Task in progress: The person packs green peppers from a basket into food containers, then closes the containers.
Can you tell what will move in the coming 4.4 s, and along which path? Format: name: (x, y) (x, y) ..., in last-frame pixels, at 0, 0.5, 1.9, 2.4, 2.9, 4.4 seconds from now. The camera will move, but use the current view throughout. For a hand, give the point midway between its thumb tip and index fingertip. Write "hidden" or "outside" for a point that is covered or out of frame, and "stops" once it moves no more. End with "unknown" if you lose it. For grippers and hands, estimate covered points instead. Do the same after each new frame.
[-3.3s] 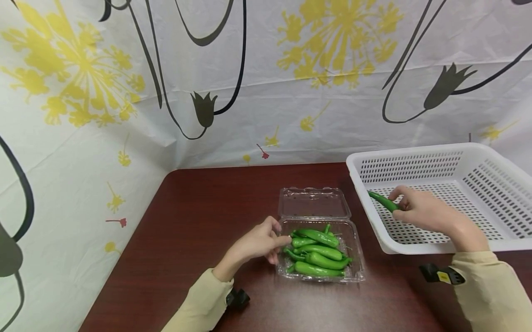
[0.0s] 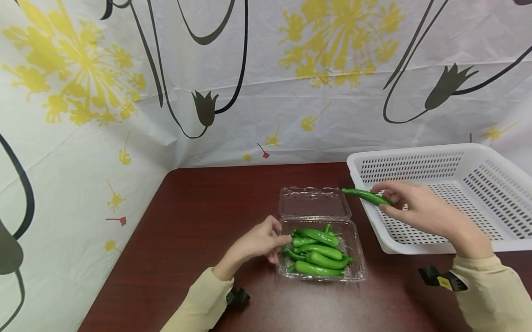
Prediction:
dark green pepper: (368, 196) (363, 198) (352, 201) (347, 205) (342, 209) (323, 226)
right hand: (381, 201) (376, 204) (365, 207) (360, 210) (354, 213) (336, 229)

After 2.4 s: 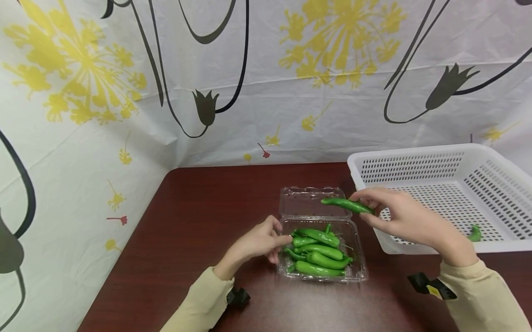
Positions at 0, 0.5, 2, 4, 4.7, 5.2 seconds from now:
dark green pepper: (347, 205) (342, 209) (324, 226) (317, 241) stops
right hand: (361, 210) (355, 213) (336, 229) (327, 243) (330, 244) (334, 245)

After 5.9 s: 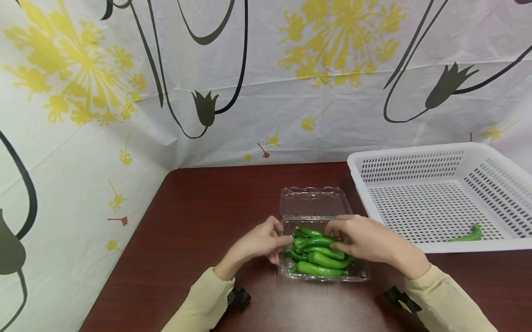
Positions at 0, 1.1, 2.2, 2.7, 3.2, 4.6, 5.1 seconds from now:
right hand: (334, 243) (349, 224) (368, 212) (386, 204) (406, 198) (440, 192) (449, 192)

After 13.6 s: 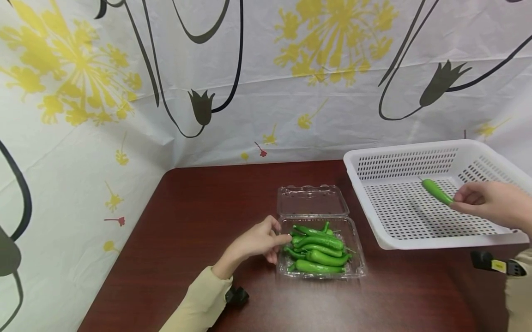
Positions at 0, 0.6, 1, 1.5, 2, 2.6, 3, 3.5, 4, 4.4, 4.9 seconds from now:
light green pepper with bent tip: (440, 194) (435, 193) (429, 191) (419, 190) (411, 191) (393, 194) (384, 199) (376, 202) (368, 203) (361, 206) (361, 206)
right hand: (463, 208) (456, 206) (449, 204) (438, 203) (431, 203) (415, 208) (406, 210) (397, 213) (388, 215) (382, 217) (381, 216)

